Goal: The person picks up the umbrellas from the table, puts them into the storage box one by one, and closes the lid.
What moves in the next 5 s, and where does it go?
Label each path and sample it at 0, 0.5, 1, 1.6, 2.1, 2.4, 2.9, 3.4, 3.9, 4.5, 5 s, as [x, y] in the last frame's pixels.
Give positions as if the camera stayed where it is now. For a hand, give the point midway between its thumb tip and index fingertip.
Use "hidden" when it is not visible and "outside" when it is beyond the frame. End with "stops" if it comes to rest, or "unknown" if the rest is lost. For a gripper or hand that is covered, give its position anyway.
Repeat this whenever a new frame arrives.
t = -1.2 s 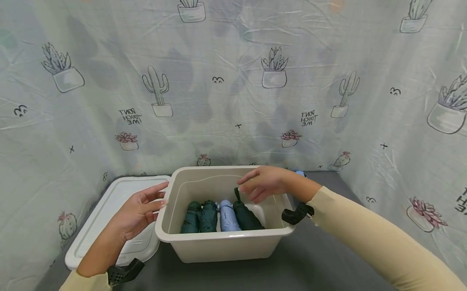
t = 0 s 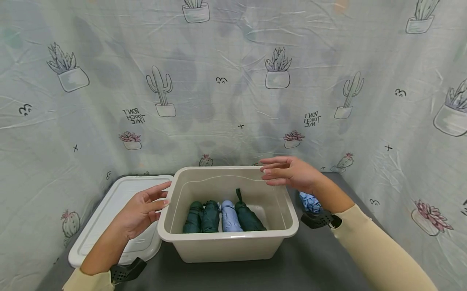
right hand: [262, 168] [280, 160] [292, 164] [304, 173] [305, 180] [302, 184] [299, 188] [298, 190] stops

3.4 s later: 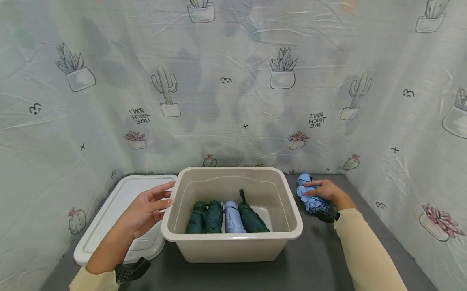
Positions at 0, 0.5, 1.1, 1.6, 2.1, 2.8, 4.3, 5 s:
loosely folded light blue umbrella: [312, 196] [311, 196] [311, 196] [311, 196] [311, 196] [309, 196] [306, 193] [303, 186]

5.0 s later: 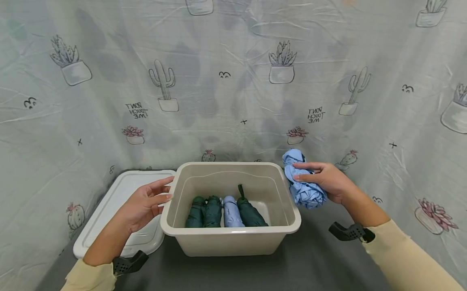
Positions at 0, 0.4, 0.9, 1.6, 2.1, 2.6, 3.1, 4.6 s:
loosely folded light blue umbrella: [303, 180] [291, 178] [268, 180] [255, 194] [250, 199] [249, 205] [249, 210] [248, 209]
right hand: [292, 171] [280, 169] [259, 172] [247, 187] [243, 191] [242, 197] [245, 205] [258, 185]

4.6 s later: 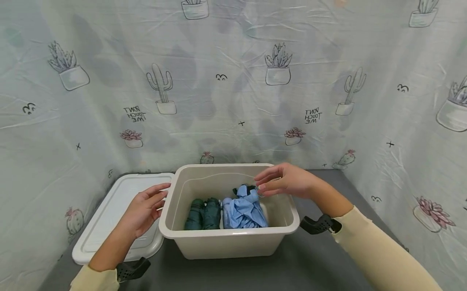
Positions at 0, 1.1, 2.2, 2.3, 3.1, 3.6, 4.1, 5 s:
left hand: [166, 189] [140, 196] [133, 205] [134, 206] [127, 210] [124, 212] [127, 211] [132, 208]
right hand: [256, 186] [281, 193] [280, 236] [281, 236] [286, 238] stops

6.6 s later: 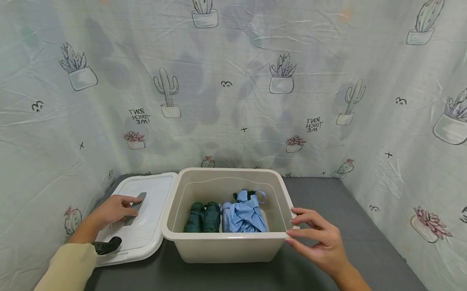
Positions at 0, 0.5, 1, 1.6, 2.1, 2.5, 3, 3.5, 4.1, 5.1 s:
white box lid with grey handle: [133, 213] [131, 210] [130, 204] [133, 194] [139, 184] [152, 179] [172, 175] [193, 177] [217, 184] [229, 192]
left hand: [135, 208] [133, 206] [130, 200] [133, 190] [138, 179] [152, 174] [171, 172] [190, 174] [214, 181] [228, 191]

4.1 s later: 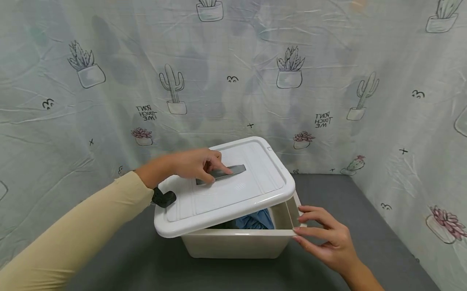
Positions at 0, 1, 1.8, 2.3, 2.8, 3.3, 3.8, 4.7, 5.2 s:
white box lid with grey handle: [223, 180] [235, 189] [236, 195] stops
left hand: [220, 178] [233, 188] [235, 195] [235, 197] [233, 197] [214, 184] [194, 176] [191, 183] [190, 182]

